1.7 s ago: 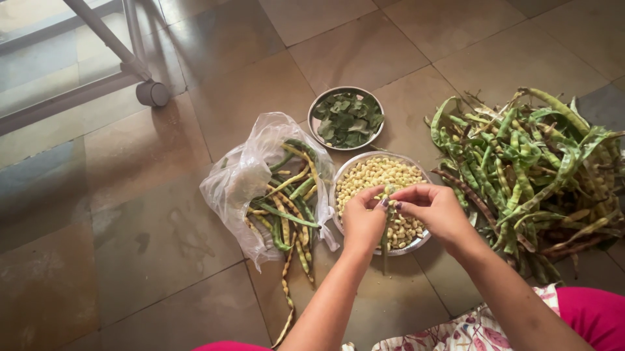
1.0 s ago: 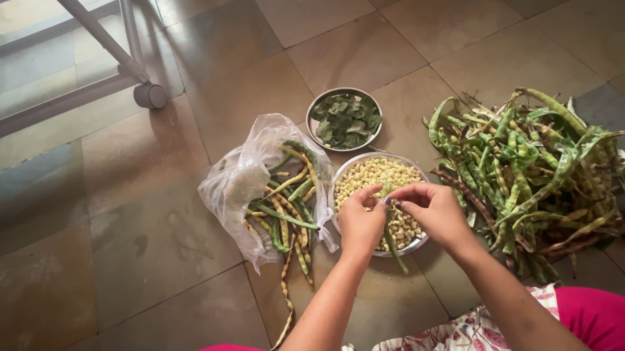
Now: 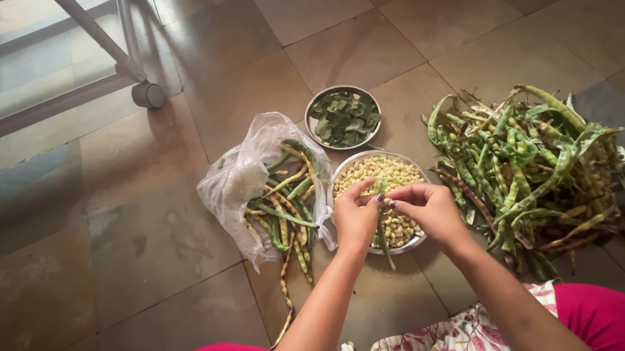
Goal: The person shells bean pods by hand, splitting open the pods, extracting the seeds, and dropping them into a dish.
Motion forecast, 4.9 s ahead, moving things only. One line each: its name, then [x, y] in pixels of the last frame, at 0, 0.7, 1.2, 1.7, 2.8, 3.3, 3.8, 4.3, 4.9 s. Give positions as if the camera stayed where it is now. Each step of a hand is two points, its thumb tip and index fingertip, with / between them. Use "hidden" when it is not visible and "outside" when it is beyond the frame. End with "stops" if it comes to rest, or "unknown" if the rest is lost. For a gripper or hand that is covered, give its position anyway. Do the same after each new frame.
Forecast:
left hand: [379, 199]/[372, 180] [380, 200]/[371, 185] [384, 204]/[379, 197] [385, 204]/[382, 195] [385, 199]/[383, 195] [381, 200]/[380, 196] [378, 200]/[376, 195] [387, 203]/[384, 193] [379, 205]/[373, 186]
right hand: [395, 205]/[389, 197] [407, 192]/[401, 177] [398, 197]/[393, 188] [401, 195]/[399, 189] [403, 196]/[397, 188] [398, 200]/[397, 191] [405, 196]/[401, 189] [398, 199]/[393, 191] [404, 193]/[401, 188]

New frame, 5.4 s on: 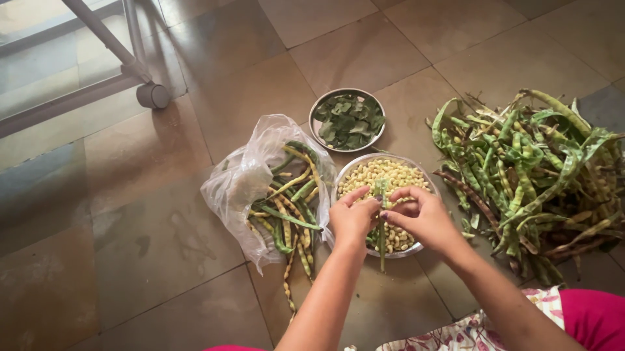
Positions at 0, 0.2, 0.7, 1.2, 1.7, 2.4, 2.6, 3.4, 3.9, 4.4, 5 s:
split green bean pod: [382, 213] [379, 213] [382, 210] [386, 211] [396, 210] [391, 211] [392, 213] [386, 212] [391, 210] [386, 210] [384, 210]
left hand: [377, 200]/[369, 188] [375, 199]/[365, 186] [372, 196]/[365, 181] [378, 198]/[371, 184] [386, 203]/[384, 202] [376, 203]/[381, 207] [377, 203]/[381, 206] [375, 200]/[378, 204] [379, 201]/[385, 205] [377, 199]/[381, 204] [374, 197]/[377, 201]
right hand: [388, 214]/[392, 199] [389, 215]/[389, 203] [395, 212]/[390, 209] [393, 211]/[388, 213] [403, 203]/[397, 211] [399, 217]/[392, 210] [399, 214]/[395, 211] [394, 207]/[395, 198] [399, 204]/[395, 195] [397, 206]/[396, 200] [399, 203]/[399, 192]

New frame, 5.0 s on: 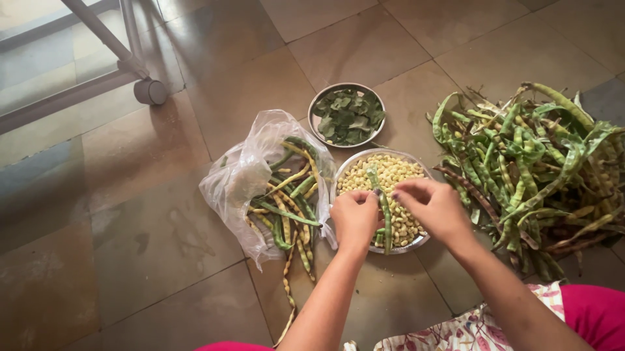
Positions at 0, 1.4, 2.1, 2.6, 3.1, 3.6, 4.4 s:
split green bean pod: [385, 205] [389, 202] [389, 201] [385, 202] [395, 201] [396, 197] [389, 198]
left hand: [374, 192]/[378, 196] [382, 189]/[384, 185] [379, 193]/[378, 182] [372, 191]/[372, 181] [388, 195]/[383, 182] [389, 198]/[389, 183] [377, 198]/[382, 179]
right hand: [400, 198]/[399, 187] [399, 199]/[395, 191] [396, 196]/[394, 190] [395, 200]/[392, 194] [402, 196]/[398, 201] [402, 202]/[402, 204] [401, 206]/[397, 195]

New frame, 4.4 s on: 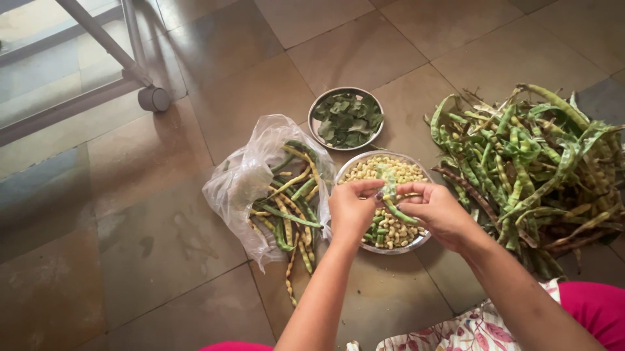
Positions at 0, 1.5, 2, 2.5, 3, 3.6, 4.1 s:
right hand: [400, 206]/[395, 195] [400, 204]/[394, 196] [398, 212]/[390, 199] [398, 214]/[390, 202] [396, 217]/[393, 204] [395, 199]/[392, 194] [410, 187]/[405, 187]

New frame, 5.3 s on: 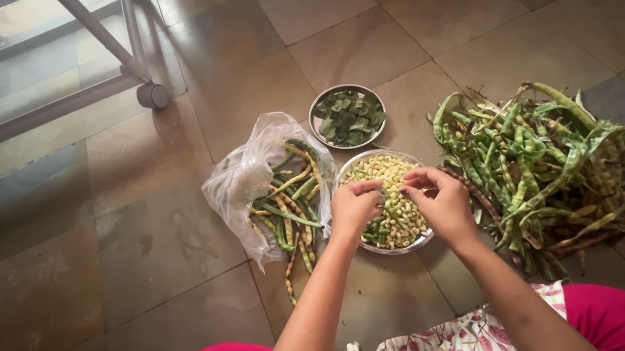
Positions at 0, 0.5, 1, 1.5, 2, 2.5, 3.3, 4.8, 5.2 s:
left hand: [378, 196]/[381, 184] [377, 198]/[373, 178] [382, 200]/[379, 180] [374, 199]/[374, 177] [370, 196]/[369, 177] [374, 201]/[372, 181] [383, 195]/[380, 176] [381, 203]/[376, 180] [375, 201]/[373, 174]
right hand: [407, 190]/[407, 181] [395, 203]/[393, 193] [399, 203]/[395, 192] [408, 191]/[401, 183] [394, 212]/[388, 196] [393, 214]/[390, 197] [399, 196]/[390, 186] [411, 187]/[407, 179] [393, 202]/[385, 204]

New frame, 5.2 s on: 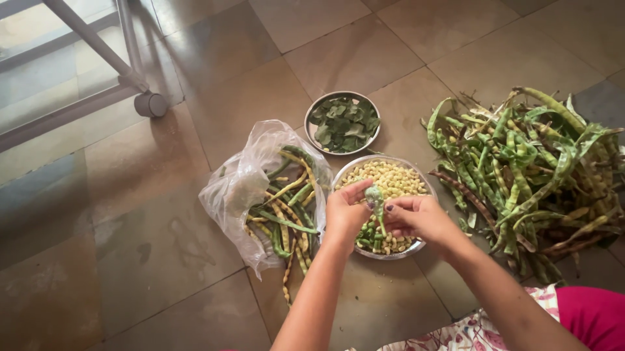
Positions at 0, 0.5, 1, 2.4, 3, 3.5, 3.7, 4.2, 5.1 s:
split green bean pod: [377, 203] [425, 154] hidden hidden hidden hidden hidden hidden hidden
long green bean pod: [286, 222] [286, 222] [295, 224] [380, 237] [384, 261] [385, 267] [381, 269] stops
left hand: [373, 206]/[371, 180] [346, 200]/[346, 159] [298, 215]/[288, 218] [370, 303]/[348, 302] [395, 226]/[393, 219] [398, 233]/[386, 224] [399, 235]/[392, 229] [396, 236]/[397, 231] [387, 205]/[385, 207]
right hand: [391, 207]/[382, 209] [433, 181]/[428, 172] [481, 167]/[494, 172] [413, 192]/[403, 190] [400, 204]/[391, 197] [407, 196]/[400, 193] [408, 196]/[401, 194] [407, 196]/[401, 196] [400, 203]/[395, 199]

